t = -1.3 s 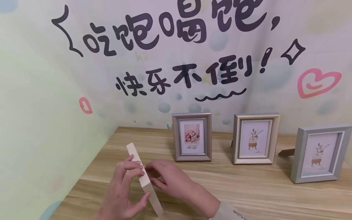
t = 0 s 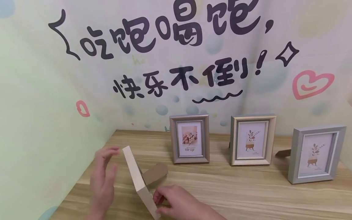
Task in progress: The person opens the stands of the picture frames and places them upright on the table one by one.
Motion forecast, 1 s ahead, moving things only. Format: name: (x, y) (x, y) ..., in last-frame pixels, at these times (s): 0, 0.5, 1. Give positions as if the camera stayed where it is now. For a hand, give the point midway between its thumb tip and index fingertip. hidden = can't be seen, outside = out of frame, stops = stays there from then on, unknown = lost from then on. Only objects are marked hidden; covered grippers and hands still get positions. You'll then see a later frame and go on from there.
cream picture frame: (141, 183) (141, 181) (137, 175)
left hand: (118, 155) (131, 165) (120, 173)
right hand: (154, 206) (158, 203) (163, 188)

